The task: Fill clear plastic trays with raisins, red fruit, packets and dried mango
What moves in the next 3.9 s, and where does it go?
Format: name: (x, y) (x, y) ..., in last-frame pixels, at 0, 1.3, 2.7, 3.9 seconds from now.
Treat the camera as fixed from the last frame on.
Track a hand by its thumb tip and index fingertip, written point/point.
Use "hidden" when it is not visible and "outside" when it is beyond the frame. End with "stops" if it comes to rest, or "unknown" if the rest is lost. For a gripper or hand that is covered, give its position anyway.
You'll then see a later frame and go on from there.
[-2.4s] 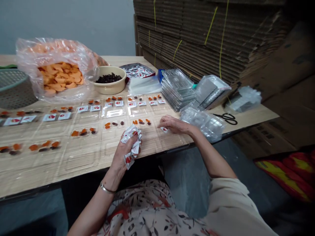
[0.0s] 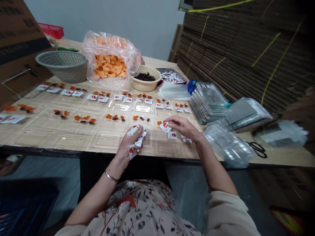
bunch of white and red packets: (136, 139) (122, 148) (112, 152) (102, 143)
white and red packet: (165, 127) (160, 135) stops
left hand: (145, 129)/(142, 131) (132, 138)/(129, 133) (120, 140)/(119, 135) (103, 131)/(106, 124)
right hand: (167, 125)/(164, 123) (146, 124)/(148, 126) (137, 123)/(140, 124) (102, 131)/(113, 131)

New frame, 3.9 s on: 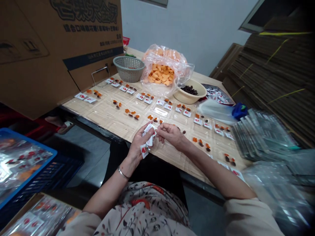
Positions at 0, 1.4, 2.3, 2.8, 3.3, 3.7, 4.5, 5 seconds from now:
bunch of white and red packets: (147, 139) (131, 130) (128, 131) (128, 130) (106, 128) (101, 142) (108, 134) (98, 139)
white and red packet: hidden hidden hidden (129, 127) (129, 116) (129, 124) stops
white and red packet: hidden hidden hidden hidden hidden hidden (107, 125) (120, 119)
left hand: (155, 130)/(153, 124) (135, 120)/(131, 118) (131, 122)/(129, 120) (127, 120)/(127, 119) (104, 118)/(103, 118) (97, 133)/(97, 133) (97, 124)/(107, 123) (89, 131)/(95, 130)
right hand: (155, 130)/(159, 132) (145, 129)/(150, 132) (147, 124)/(147, 126) (130, 133)/(129, 136) (129, 114)/(130, 112) (125, 119)/(127, 121) (106, 123)/(114, 124) (120, 116)/(122, 119)

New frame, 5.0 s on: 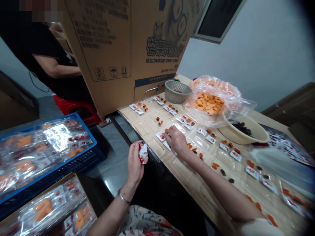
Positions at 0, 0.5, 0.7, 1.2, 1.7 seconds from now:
bunch of white and red packets: (143, 152) (150, 150) (141, 149) hidden hidden
white and red packet: hidden (152, 137) (156, 125) hidden hidden
white and red packet: hidden hidden hidden (142, 143) (152, 123)
left hand: (139, 143)/(142, 142) (147, 137)/(148, 134) (139, 137)/(140, 135) (134, 131)/(139, 130) (125, 132)/(128, 129)
right hand: (163, 134)/(163, 137) (154, 131)/(155, 134) (159, 121)/(160, 123) (145, 134)/(145, 132) (150, 117)/(150, 119)

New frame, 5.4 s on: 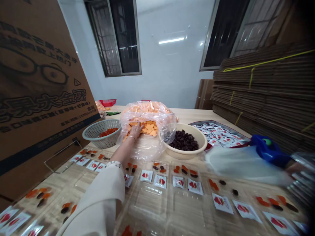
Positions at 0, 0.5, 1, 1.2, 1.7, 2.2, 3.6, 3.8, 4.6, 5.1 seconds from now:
handful of orange mango pieces: hidden (135, 127) (143, 152) (161, 198) outside hidden outside hidden hidden hidden
left hand: (139, 130)/(143, 127) (140, 130)/(139, 123) (147, 149)/(145, 140) (167, 193)/(165, 180) outside unknown

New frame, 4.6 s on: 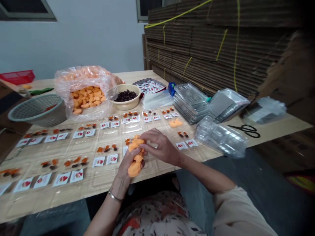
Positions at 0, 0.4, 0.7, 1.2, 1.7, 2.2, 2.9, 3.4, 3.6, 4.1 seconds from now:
handful of orange mango pieces: (136, 156) (131, 152) (122, 157) (123, 159) (130, 156) (126, 156) (121, 161) (123, 157) (124, 162) (114, 169)
orange mango piece: (140, 141) (140, 135) (153, 120) (157, 125) (156, 126) stops
orange mango piece: hidden hidden hidden hidden hidden (135, 140) (153, 127) hidden hidden hidden
orange mango piece: hidden hidden hidden hidden hidden hidden hidden hidden (123, 144) (135, 127)
left hand: (141, 148)/(141, 146) (131, 142)/(135, 139) (122, 146)/(126, 142) (123, 148)/(127, 142) (129, 146)/(134, 143) (124, 146)/(131, 144) (121, 149)/(127, 144) (123, 146)/(128, 143) (126, 146)/(129, 145) (115, 154)/(121, 145)
right hand: (141, 147)/(137, 145) (145, 131)/(144, 131) (156, 118)/(157, 115) (160, 126)/(163, 128) (141, 141)/(137, 136) (134, 145)/(132, 141) (148, 122)/(152, 125) (133, 133)/(133, 131) (125, 145)/(125, 146) (134, 122)/(136, 123)

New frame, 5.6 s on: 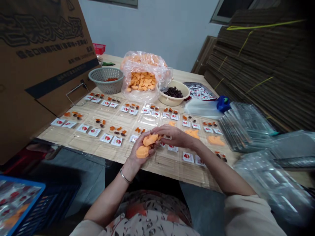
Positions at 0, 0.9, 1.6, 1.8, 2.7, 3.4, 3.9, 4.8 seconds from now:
handful of orange mango pieces: (147, 146) (141, 146) (144, 144) (137, 147) (135, 148) hidden hidden hidden
orange mango piece: (155, 138) (164, 123) stops
orange mango piece: hidden hidden (149, 137) (149, 126) hidden hidden hidden hidden
orange mango piece: hidden hidden hidden hidden (135, 138) (144, 116) (142, 119) hidden
orange mango piece: hidden hidden hidden hidden hidden (128, 153) (125, 153) (125, 116)
left hand: (150, 132)/(156, 130) (145, 134)/(150, 132) (146, 130)/(148, 130) (141, 132)/(145, 131) (134, 126)/(141, 130) (132, 133)/(139, 130) (129, 132)/(135, 130) (109, 130)/(115, 128)
right hand: (159, 140)/(152, 138) (166, 120)/(163, 120) (151, 139)/(147, 138) (154, 123)/(153, 124) (138, 136)/(132, 137) (144, 116)/(144, 114) (143, 119)/(143, 121) (121, 118)/(123, 116)

